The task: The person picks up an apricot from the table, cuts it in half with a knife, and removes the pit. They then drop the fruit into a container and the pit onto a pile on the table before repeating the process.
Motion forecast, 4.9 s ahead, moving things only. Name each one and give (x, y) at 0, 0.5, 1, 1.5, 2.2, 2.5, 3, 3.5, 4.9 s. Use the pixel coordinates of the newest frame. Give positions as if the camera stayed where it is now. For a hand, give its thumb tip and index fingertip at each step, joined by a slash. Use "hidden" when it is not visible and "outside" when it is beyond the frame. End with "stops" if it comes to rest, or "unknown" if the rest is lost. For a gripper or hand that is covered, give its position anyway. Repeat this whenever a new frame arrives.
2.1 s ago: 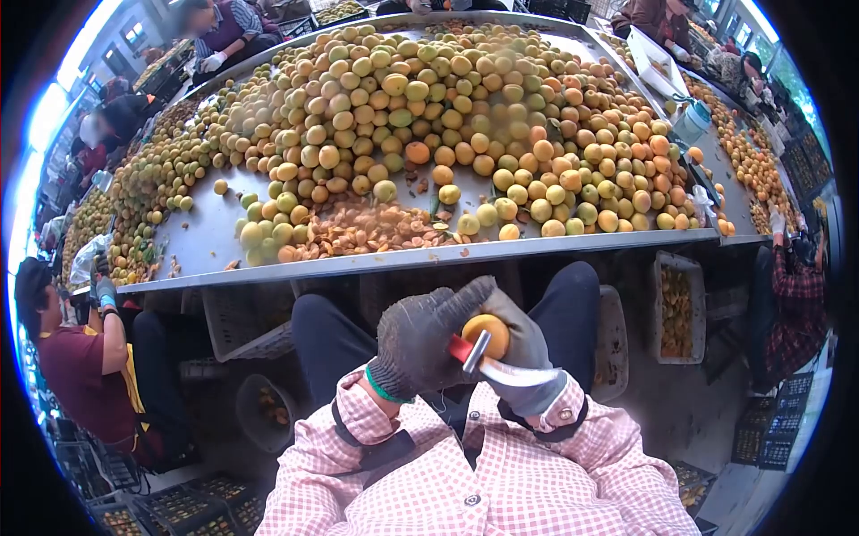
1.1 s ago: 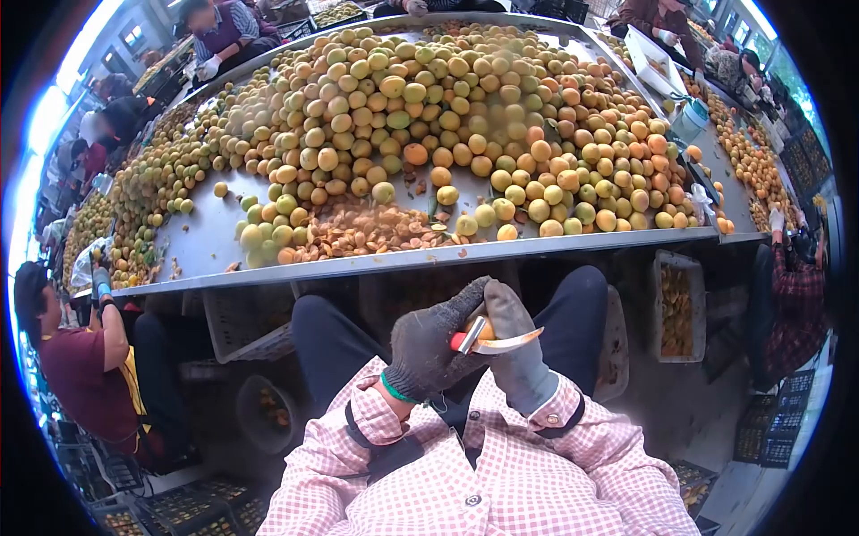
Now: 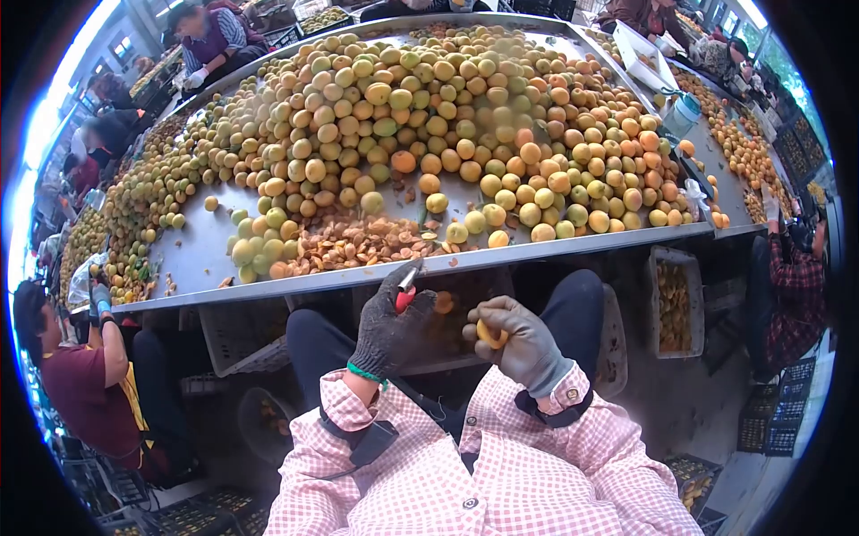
curved knife with red handle: (407, 288) (374, 302) (376, 284) (375, 302) (363, 313) (362, 320) (375, 331) (390, 317) (328, 308)
orange apricot: (490, 334) (467, 371) (458, 382) (464, 367) (472, 370) (471, 371) (476, 375) (470, 373) hidden
left hand: (428, 297)/(418, 269) (424, 317)/(448, 298) (398, 295)/(437, 274) (406, 300)/(439, 302) (390, 308)/(421, 300) (389, 316)/(418, 316) (403, 329)/(424, 325) (414, 314)/(446, 316) (336, 295)/(351, 303)
right hand: (485, 313)/(480, 308) (460, 344)/(447, 351) (446, 359)/(435, 359) (447, 375)/(447, 357) (451, 385)/(450, 354) (453, 383)/(455, 356) (453, 389)/(456, 362) (451, 385)/(453, 359) (466, 297)/(454, 299)

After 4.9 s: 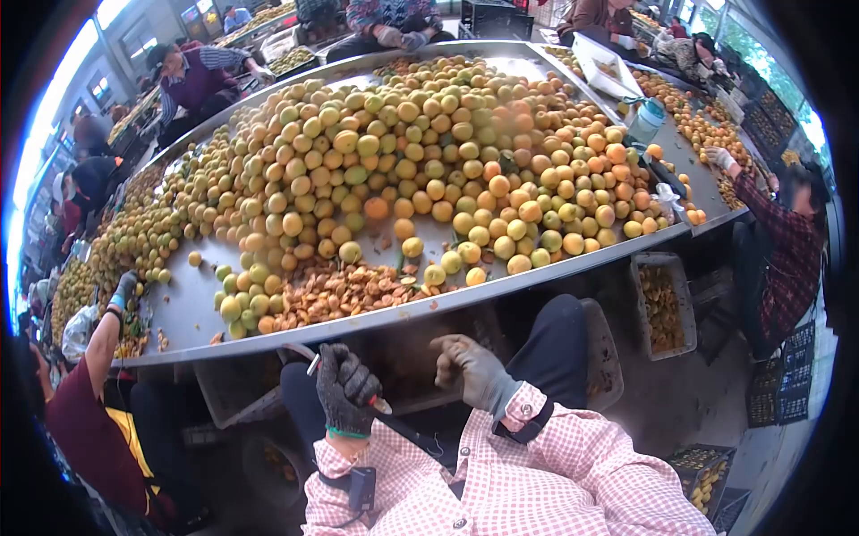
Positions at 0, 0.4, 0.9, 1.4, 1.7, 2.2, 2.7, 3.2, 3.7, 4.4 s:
curved knife with red handle: (318, 362) (337, 356) (349, 346) (355, 345) (401, 360) (453, 362) (440, 379) (446, 386) (432, 365) (430, 386)
yellow apricot: (499, 186) (499, 186) (499, 186) (496, 179) (414, 342) (478, 350) (464, 367) (462, 383) (456, 375) (483, 356)
left hand: (324, 349)/(339, 356) (348, 346)/(361, 351) (369, 341)/(380, 347) (381, 343)/(387, 348) (421, 361)/(407, 351) (442, 393)/(442, 379) (445, 399)/(436, 380) (452, 405)/(441, 388) (448, 390)/(438, 369) (442, 409)/(430, 387)
right hand: (448, 338)/(437, 341) (426, 338)/(426, 356) (452, 244)/(446, 242) (493, 185)/(494, 175) (406, 344)/(407, 330) (479, 324)/(463, 333) (486, 340)/(453, 363) (474, 361)/(451, 371) (449, 378)/(446, 366) (469, 383)/(466, 332)

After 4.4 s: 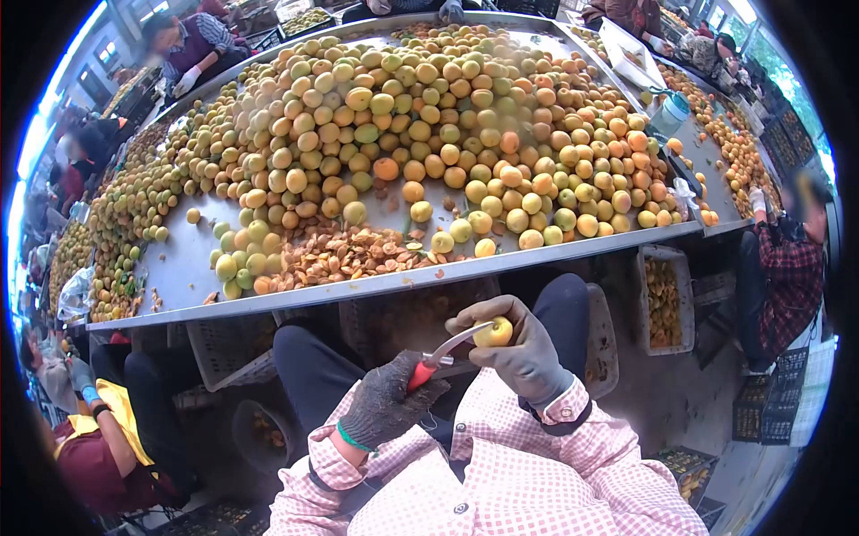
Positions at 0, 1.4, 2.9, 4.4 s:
curved knife with red handle: (432, 360) (424, 360) (448, 347) (449, 344)
yellow apricot: (493, 334) (506, 312) (483, 336) (462, 364)
left hand: (443, 386)/(432, 362) (429, 378)/(423, 359) (441, 366)/(442, 345) (485, 390)/(456, 329)
right hand: (474, 361)/(476, 306) (504, 328)/(500, 283) (462, 352)/(473, 311) (478, 330)/(464, 347)

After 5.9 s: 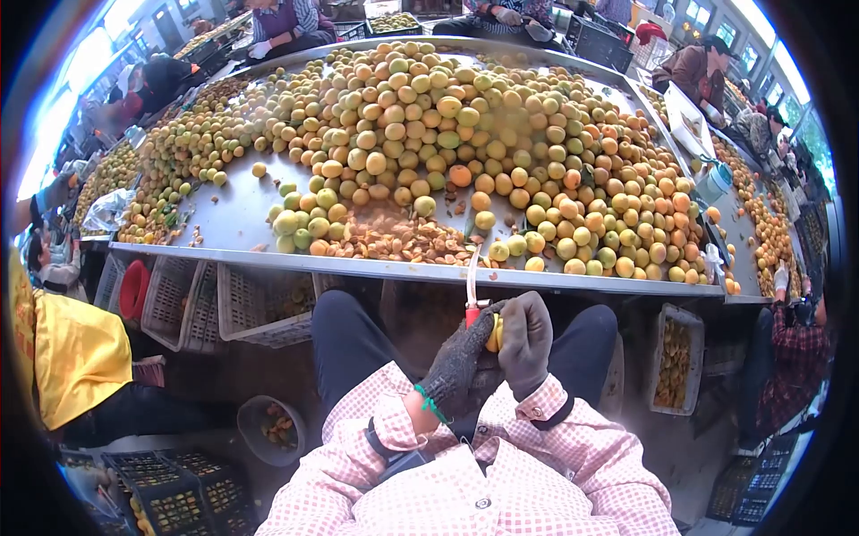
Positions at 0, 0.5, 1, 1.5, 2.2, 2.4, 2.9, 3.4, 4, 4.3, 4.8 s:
curved knife with red handle: (472, 304) (452, 276) (464, 317) (442, 285) (438, 299) (443, 301) (461, 310) (487, 324) (475, 298) (487, 318) (450, 277)
yellow apricot: (494, 332) (524, 326) (475, 385) (496, 373) (500, 376) (497, 375) (502, 380) (498, 393) (500, 381) (499, 375) (498, 366)
left hand: (487, 312)/(503, 311) (468, 300)/(460, 289) (494, 350)/(504, 332) (481, 290)/(489, 263) (467, 293)/(492, 295) (472, 295)/(495, 300) (506, 308)/(516, 314) (535, 345)/(538, 344) (512, 324)/(520, 323) (526, 329)/(534, 332) (484, 267)/(498, 274)
right hand: (509, 305)/(506, 320) (524, 313)/(508, 308) (484, 356)/(455, 364) (497, 348)/(481, 361) (482, 382)/(481, 365) (481, 381)/(481, 364) (480, 388)/(485, 367) (476, 402)/(470, 373) (473, 393)/(474, 366) (476, 394)/(480, 367) (488, 372)/(484, 354)

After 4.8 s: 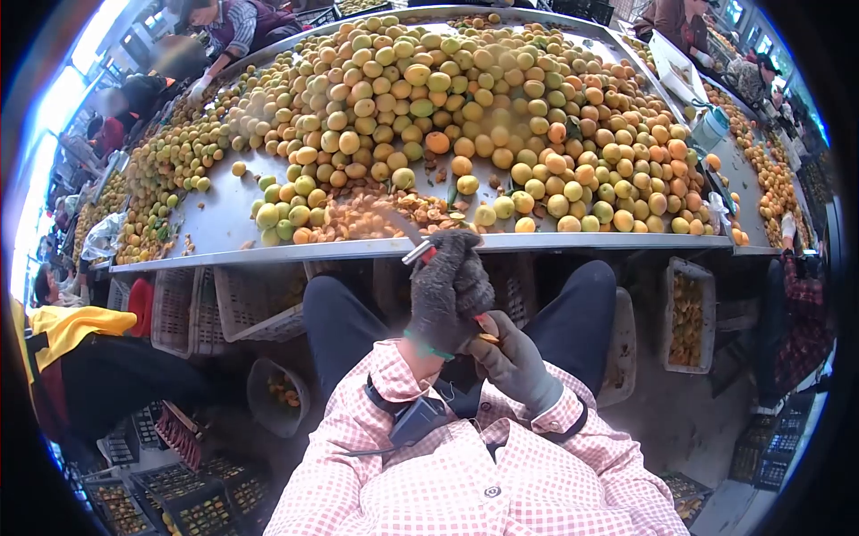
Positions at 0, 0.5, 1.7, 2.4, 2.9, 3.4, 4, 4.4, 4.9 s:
curved knife with red handle: (420, 249) (347, 270) (447, 293) (476, 313) (474, 307) (491, 326) (471, 289) (492, 301) (493, 321)
yellow-orange apricot: hidden hidden (464, 285) (503, 324) (510, 318) (512, 328) (520, 314) (545, 320) (544, 313)
left hand: (456, 234)/(473, 239) (371, 260)/(387, 261) (455, 300)/(447, 278) (474, 337)/(466, 310) (487, 334)/(477, 312) (486, 345)/(479, 323) (485, 330)/(478, 301) (493, 340)/(482, 288) (496, 350)/(492, 305)
right hand: (476, 347)/(472, 327) (488, 282)/(474, 286) (450, 289)/(447, 268) (490, 313)/(485, 313) (518, 309)/(497, 302) (516, 327)/(501, 316) (522, 321)/(511, 298) (528, 329)/(532, 286) (563, 303)/(538, 287)

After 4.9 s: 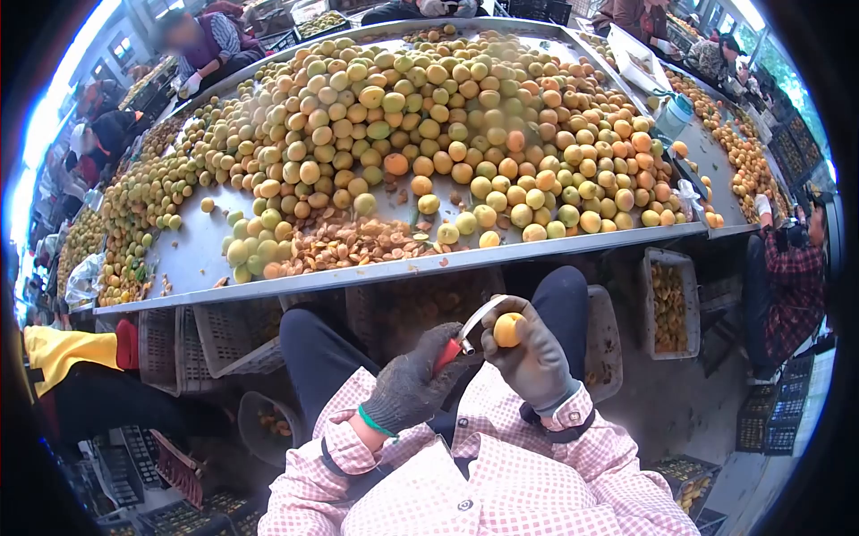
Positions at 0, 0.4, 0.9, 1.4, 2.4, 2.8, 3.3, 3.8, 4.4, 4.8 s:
curved knife with red handle: (459, 342) (473, 363) (455, 361) (447, 363) (464, 344) (457, 353) (372, 301) (431, 363) (441, 360) (446, 340)
yellow-orange apricot: (509, 330) (512, 342) (507, 346) (499, 342) (493, 320) (474, 335) (492, 306) (490, 330) (481, 333) (478, 316)
left hand: (466, 370)/(456, 326) (469, 379)/(470, 350) (454, 377)/(452, 349) (451, 378)/(438, 350) (477, 363)/(468, 325) (460, 367)/(456, 340) (409, 317)/(407, 308) (451, 371)/(449, 351) (452, 371)/(454, 347) (452, 346)/(449, 329)
right hand: (526, 319)/(501, 304) (490, 347)/(489, 323) (490, 366)/(492, 318) (481, 357)/(490, 310) (475, 322)/(479, 299) (466, 343)/(460, 298) (504, 306)/(494, 274) (465, 355)/(474, 306) (455, 354)/(467, 311) (464, 322)/(464, 295)

